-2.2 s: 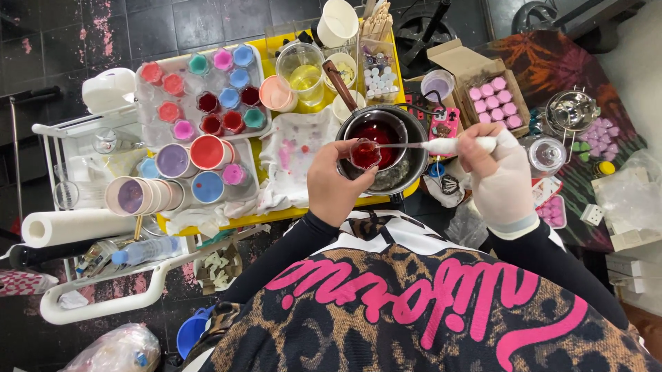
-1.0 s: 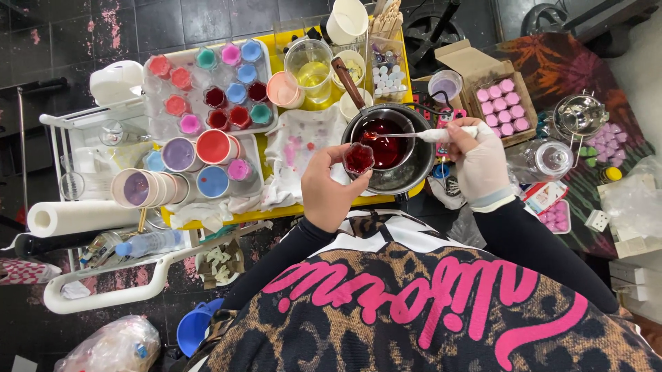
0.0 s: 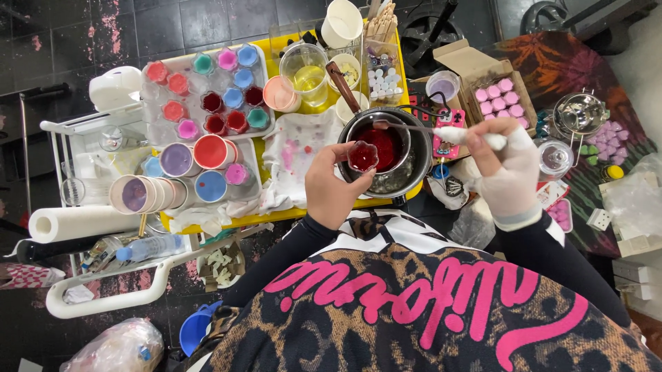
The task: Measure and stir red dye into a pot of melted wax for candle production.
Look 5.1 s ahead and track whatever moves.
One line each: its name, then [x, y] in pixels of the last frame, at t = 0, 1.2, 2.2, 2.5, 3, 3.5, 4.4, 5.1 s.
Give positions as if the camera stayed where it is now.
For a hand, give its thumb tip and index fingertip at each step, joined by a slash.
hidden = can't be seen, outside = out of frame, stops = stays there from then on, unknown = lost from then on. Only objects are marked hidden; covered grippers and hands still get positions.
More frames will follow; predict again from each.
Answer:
long metal spoon with white handle: [437, 131] [428, 143] [410, 139] [421, 133] [418, 151] [430, 130] [429, 136] [428, 130]
right hand: [472, 138]/[476, 134] [471, 136]/[471, 134] [436, 132]/[436, 130] [458, 123]/[459, 124] [455, 156]/[459, 150] [456, 131]/[459, 131] [474, 126]/[473, 125] [458, 133]/[462, 129]

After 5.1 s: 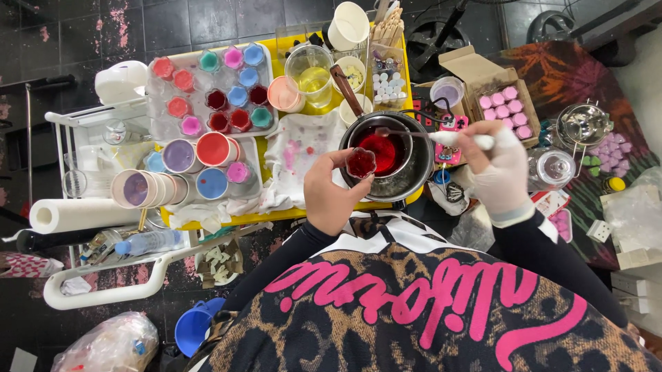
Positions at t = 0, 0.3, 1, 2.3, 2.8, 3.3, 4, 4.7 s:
long metal spoon with white handle: [431, 135] [412, 144] [428, 152] [422, 139] [420, 163] [424, 138] [428, 139] [431, 163]
right hand: [461, 140]/[466, 136] [439, 137]/[439, 137] [472, 146]/[472, 144] [461, 130]/[463, 131] [455, 169]/[458, 162] [449, 139]/[451, 135] [469, 132]/[471, 131] [466, 177]/[472, 173]

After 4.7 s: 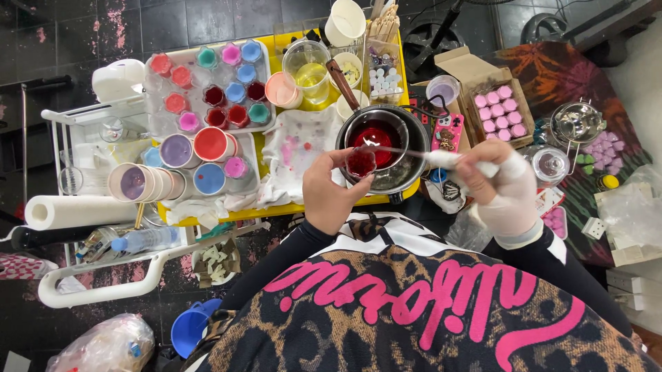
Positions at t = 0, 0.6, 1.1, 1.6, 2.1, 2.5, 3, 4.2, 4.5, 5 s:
small clear flower-shaped cup: [361, 162] [354, 167] [357, 167] [364, 149] [344, 141] [317, 148] [309, 154] stops
long metal spoon with white handle: [427, 156] [408, 140] [425, 132] [418, 156] [426, 156] [379, 157] [376, 160] [388, 141] [381, 165] [391, 157]
left hand: [369, 176]/[349, 151] [363, 180]/[344, 156] [366, 180]/[347, 157] [370, 164]/[355, 136] [349, 156]/[335, 128] [326, 160]/[308, 135] [318, 168]/[297, 143] [319, 165]/[301, 140] stops
right hand: [461, 169]/[467, 165] [433, 134]/[434, 132] [462, 124]/[464, 124] [444, 170]/[452, 163] [436, 168]/[445, 157] [380, 172]/[377, 158] [376, 174]/[373, 160] [389, 153]/[391, 144] [381, 174]/[384, 166] [393, 161]/[401, 157]

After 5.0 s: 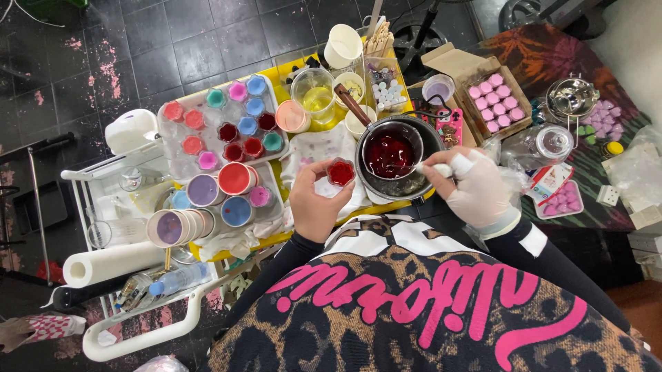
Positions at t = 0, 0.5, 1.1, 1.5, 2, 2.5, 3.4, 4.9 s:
small clear flower-shaped cup: [341, 173] [341, 173] [344, 169] [346, 167] [360, 160] [375, 156] [364, 162] [370, 162]
long metal spoon with white handle: [420, 167] [430, 151] [421, 140] [422, 147] [439, 136] [427, 151] [418, 147] [424, 167]
left hand: [349, 184]/[329, 162] [350, 184]/[330, 163] [353, 181]/[335, 161] [354, 181]/[335, 159] [367, 173]/[350, 150] [381, 169]/[367, 145] [372, 174]/[354, 152] [376, 177]/[361, 153]
right hand: [423, 171]/[430, 166] [440, 154]/[445, 147] [443, 135]/[443, 132] [451, 133]/[450, 135] [480, 124]/[480, 124] [460, 153]/[461, 149] [444, 136]/[442, 135] [449, 177]/[455, 172]

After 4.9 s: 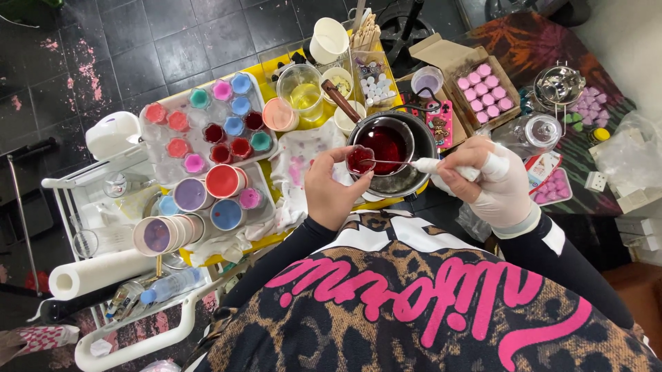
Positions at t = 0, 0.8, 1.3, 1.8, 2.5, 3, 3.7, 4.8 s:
long metal spoon with white handle: [416, 164] [419, 161] [423, 136] [414, 140] [416, 152] [426, 135] [415, 141] [438, 131]
left hand: [367, 175]/[351, 151] [370, 176]/[354, 153] [366, 177]/[348, 154] [363, 177]/[345, 156] [370, 170]/[353, 146] [362, 169]/[345, 147] [357, 170]/[335, 149] [367, 172]/[350, 150]
right hand: [441, 173]/[447, 168] [448, 168]/[453, 165] [450, 133]/[450, 130] [444, 128]/[444, 128] [448, 150]/[449, 147] [449, 131]/[450, 130] [448, 127]/[448, 125] [473, 132]/[474, 127]

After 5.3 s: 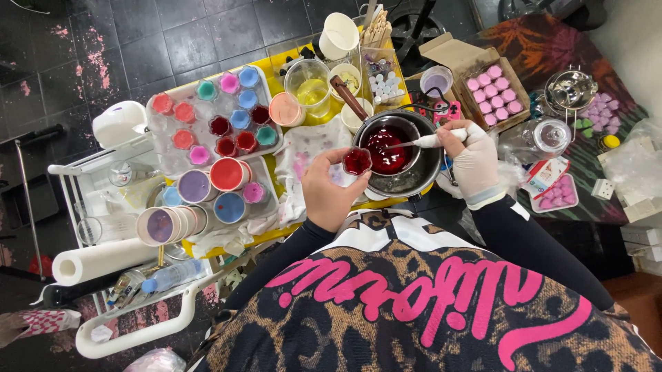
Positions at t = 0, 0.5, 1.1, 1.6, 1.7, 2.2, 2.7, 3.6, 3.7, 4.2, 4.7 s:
long metal spoon with white handle: [418, 143] [434, 136] [422, 159] [421, 141] [421, 141] [434, 135] [425, 158] [417, 147] [418, 147] [438, 136] [422, 165]
left hand: [366, 174]/[347, 152] [370, 175]/[352, 151] [373, 177]/[357, 153] [365, 178]/[350, 156] [365, 179]/[349, 157] [368, 179]/[351, 155] [377, 178]/[359, 151] [367, 179]/[350, 157] [366, 179]/[348, 157] [373, 179]/[358, 156] [376, 181]/[360, 156]
right hand: [442, 132]/[442, 131] [476, 124]/[475, 124] [451, 167]/[454, 163] [443, 134]/[444, 131] [446, 131]/[446, 129] [475, 124]/[475, 124] [459, 161]/[461, 160] [445, 136]/[445, 135] [449, 134]/[448, 135] [483, 124]/[482, 124] [451, 175]/[454, 171]

